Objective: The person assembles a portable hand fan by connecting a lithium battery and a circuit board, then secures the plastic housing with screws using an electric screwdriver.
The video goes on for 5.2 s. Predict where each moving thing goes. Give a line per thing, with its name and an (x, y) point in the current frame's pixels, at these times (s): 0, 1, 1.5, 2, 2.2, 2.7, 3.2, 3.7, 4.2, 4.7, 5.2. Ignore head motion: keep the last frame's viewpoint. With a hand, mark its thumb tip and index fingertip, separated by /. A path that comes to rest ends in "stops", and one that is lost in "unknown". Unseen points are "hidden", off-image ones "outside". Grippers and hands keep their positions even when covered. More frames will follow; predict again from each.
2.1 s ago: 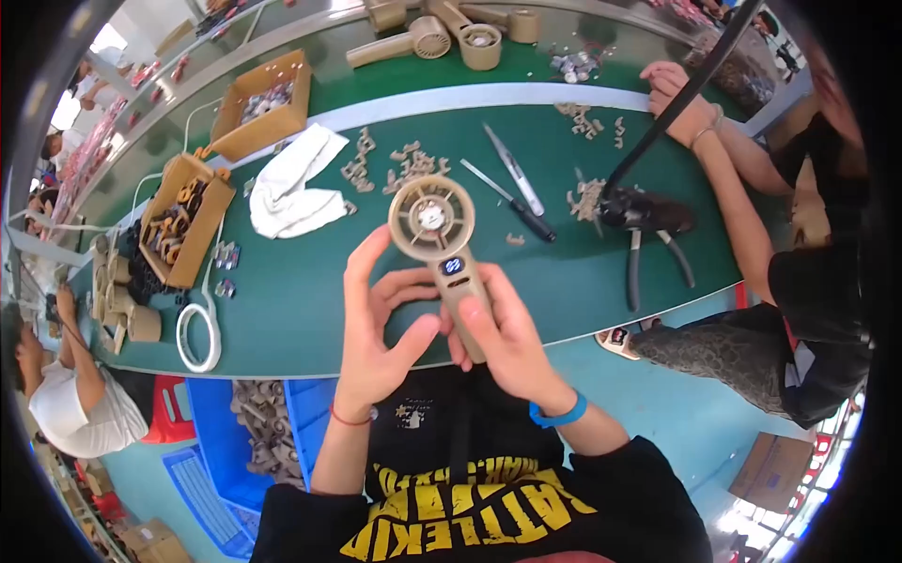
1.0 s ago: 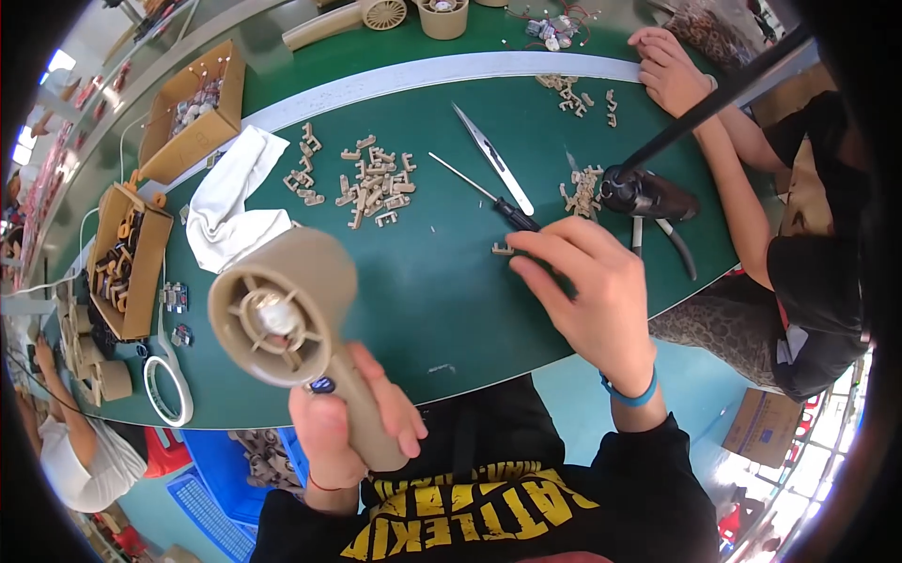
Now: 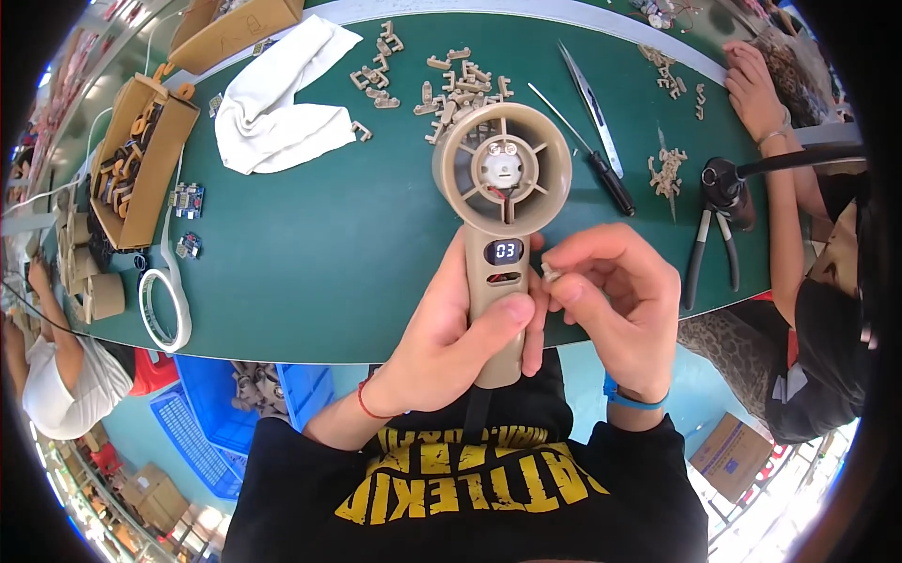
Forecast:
beige handheld fan: (502, 236) (508, 253) (500, 243) (490, 241) (485, 244) (492, 242) (422, 275) (449, 483) (507, 429) (530, 434) (494, 385)
small beige plastic button piece: (550, 273) (512, 305) hidden hidden hidden hidden hidden hidden hidden hidden hidden
black electric screwdriver: (727, 191) (727, 191) (727, 191) (727, 191) (727, 191) (727, 191) (727, 191) (727, 191) (762, 150) (717, 40) (762, 128)
left hand: (525, 302)/(531, 235) (520, 317)/(516, 218) (510, 291)/(504, 210) (502, 283)/(520, 229) (514, 294)/(519, 234) (513, 288)/(525, 230) (472, 353)/(479, 207) (501, 449)/(543, 415) (530, 468)/(515, 450) (553, 462)/(540, 452) (548, 403)/(541, 369)
right hand: (554, 283)/(554, 250) (528, 299)/(544, 279) (555, 290)/(565, 256) (575, 281)/(562, 271) (574, 278)/(553, 269) (559, 281)/(543, 274) (572, 359)/(572, 262) (495, 468)/(473, 428) (730, 193)/(740, 150) (690, 15)/outside unknown

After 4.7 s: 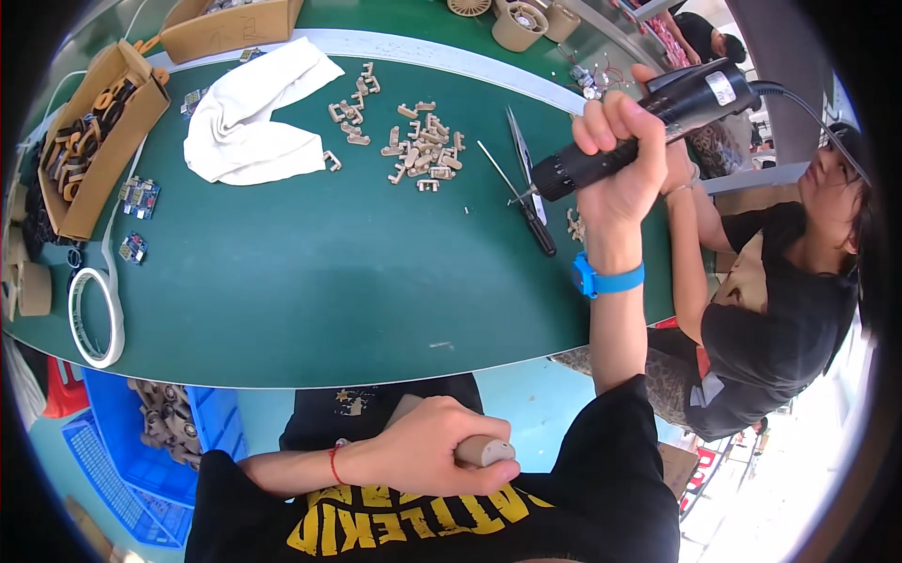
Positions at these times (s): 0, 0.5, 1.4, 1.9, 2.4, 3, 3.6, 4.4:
beige handheld fan: (476, 450) (446, 403) (445, 391) (465, 416) (479, 431) (491, 430) (456, 405) (462, 421)
black electric screwdriver: (648, 124) (674, 189) (665, 377) (704, 390) (670, 396) (656, 386) (601, 266) (620, 207)
left hand: (504, 472)/(488, 466) (497, 415)/(489, 385) (509, 410)/(514, 390) (508, 444)/(505, 388) (516, 440)/(489, 430) (519, 433)/(490, 428) (485, 418)/(474, 411) (505, 442)/(491, 428)
right hand: (631, 103)/(631, 63) (713, 173)/(708, 100) (767, 400)/(789, 327) (745, 442)/(756, 411) (751, 408)/(759, 389) (733, 422)/(738, 403) (702, 239)/(696, 185) (641, 170)/(660, 111)

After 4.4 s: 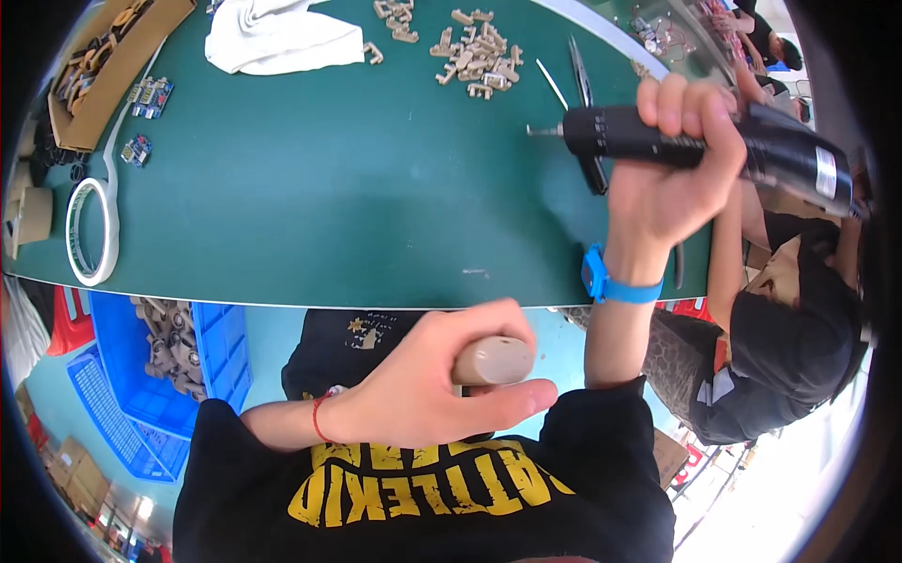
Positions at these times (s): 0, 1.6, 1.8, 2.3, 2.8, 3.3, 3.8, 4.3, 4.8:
beige handheld fan: (490, 362) (485, 349) (491, 367) (496, 379) (503, 377) (499, 361) (546, 287) (763, 516) (788, 456)
black electric screwdriver: (698, 144) (710, 330) (699, 349) (712, 368) (696, 372) (683, 349) (595, 99) (595, 99) (676, 269)
left hand: (537, 394)/(521, 375) (539, 350)/(539, 331) (534, 358)/(543, 337) (534, 381)/(516, 368) (519, 375)/(510, 364) (515, 369)/(507, 358) outside/(517, 543) (569, 358)/(617, 340) (547, 315)/(590, 282)
right hand: (722, 110)/(739, 61) (815, 361)/(820, 299) (805, 393)/(806, 347) (775, 423)/(770, 407) (780, 371)/(781, 341) (699, 191)/(636, 94) (638, 195)/(607, 186) (755, 463)/(733, 456) (784, 446)/(795, 395)

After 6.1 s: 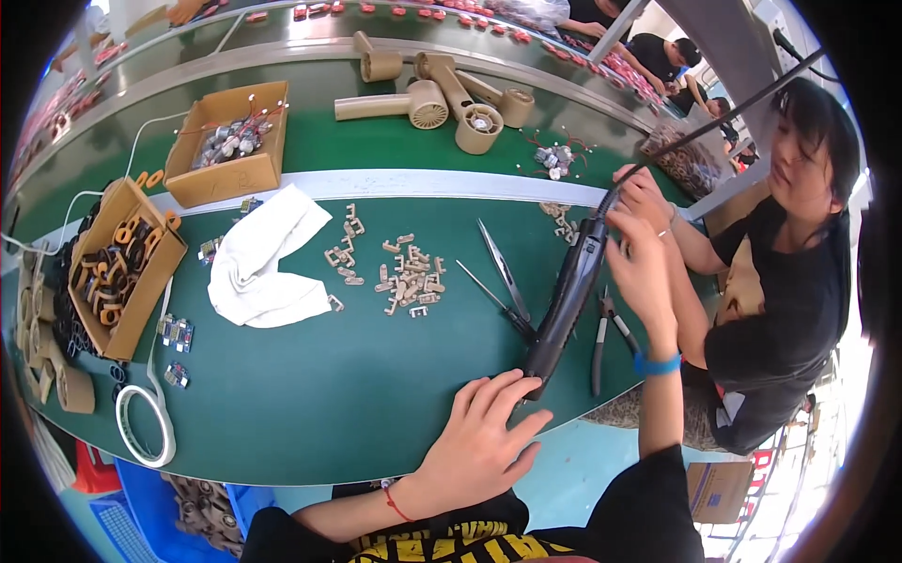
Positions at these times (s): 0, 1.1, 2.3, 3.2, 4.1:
black electric screwdriver: (567, 303) (596, 326) (587, 307) (575, 314) (645, 406)
beige handheld fan: (465, 110) (652, 363) (505, 431) (438, 409) (428, 449)
left hand: (536, 448)/(550, 420) (535, 447)/(544, 410) (514, 477)/(493, 395) (459, 440)/(449, 314) (450, 452)/(425, 449)
right hand: (611, 239)/(613, 213) (611, 426)/(660, 376) (527, 465)/(535, 346) (558, 316)/(597, 272) (724, 305)/(714, 265)

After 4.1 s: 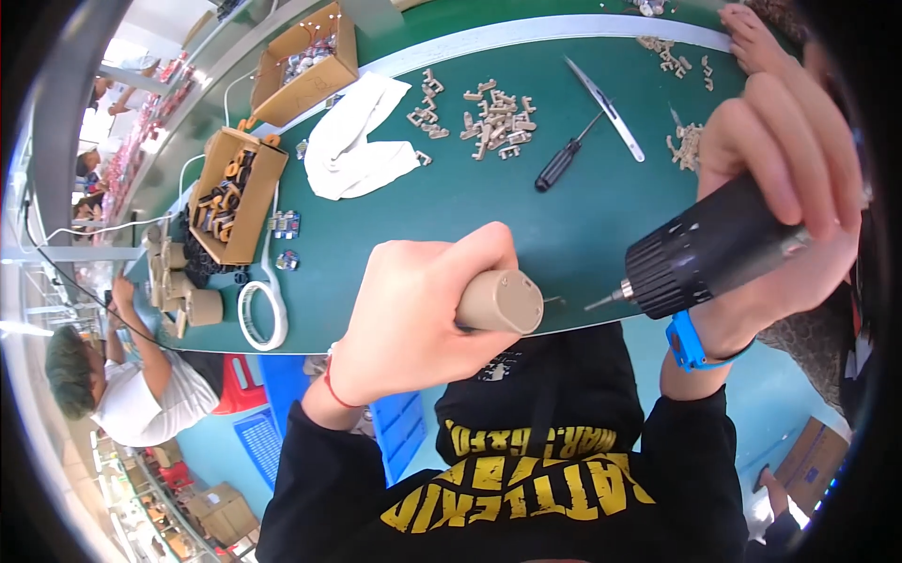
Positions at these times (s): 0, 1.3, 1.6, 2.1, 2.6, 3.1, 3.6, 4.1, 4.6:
black electric screwdriver: (740, 236) (723, 253) (727, 254) (731, 251) (756, 226) (768, 256) (728, 282) (729, 299) (724, 298)
beige handheld fan: (493, 301) (502, 292) (506, 291) (510, 288) (531, 239) (546, 227) (506, 283) stops
left hand: (524, 309)/(483, 299) (527, 308)/(511, 282) (519, 310)/(506, 286) (518, 308)/(511, 284) (565, 268)/(572, 217) (563, 260)/(556, 214) (524, 287)/(521, 272) stops

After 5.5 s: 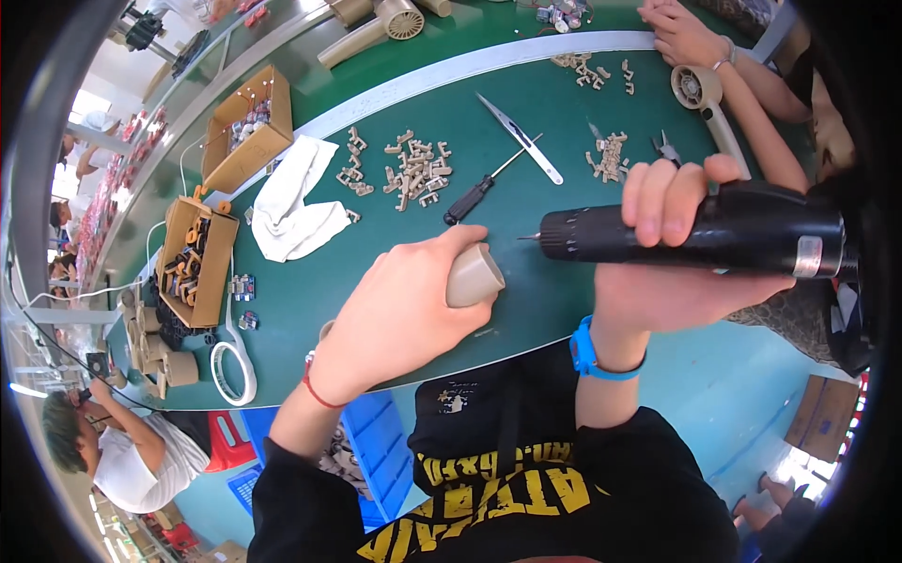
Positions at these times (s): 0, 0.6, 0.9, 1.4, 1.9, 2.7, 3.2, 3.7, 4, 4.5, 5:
black electric screwdriver: (698, 232) (605, 118) (640, 128) (624, 141) (624, 141) (575, 138) (500, 156) stops
beige handheld fan: (469, 277) (398, 322) (391, 321) (398, 321) (407, 323) (414, 322) (411, 322) (416, 318) (407, 319) (421, 321) (429, 312)
beige fan handle cover: hidden (469, 323) (429, 317) (417, 318) (451, 316) (541, 221) stops
small black-handled screwdriver: (489, 179) (489, 179) (489, 179) (489, 179) (489, 179) (489, 179) (488, 179) (434, 123) (400, 295) (388, 308) (378, 321)
left hand: (479, 297)/(477, 240) (445, 364)/(461, 307) (390, 346)/(383, 296) (402, 336)/(386, 295) (413, 340)/(390, 300) (401, 348)/(397, 302) (396, 350)/(389, 306) (404, 345)/(395, 304) (410, 342)/(395, 303) (408, 340)/(397, 299) (415, 334)/(401, 295)
right hand: (795, 295)/(719, 146) (599, 53)/(575, 98) (619, 86)/(642, 83) (452, 349)/(422, 289) (471, 345)/(456, 290) (608, 183)/(592, 158) (522, 145)/(506, 126) (511, 110)/(484, 86) (430, 242)/(512, 298) (376, 283)/(475, 343) (297, 368)/(409, 405)

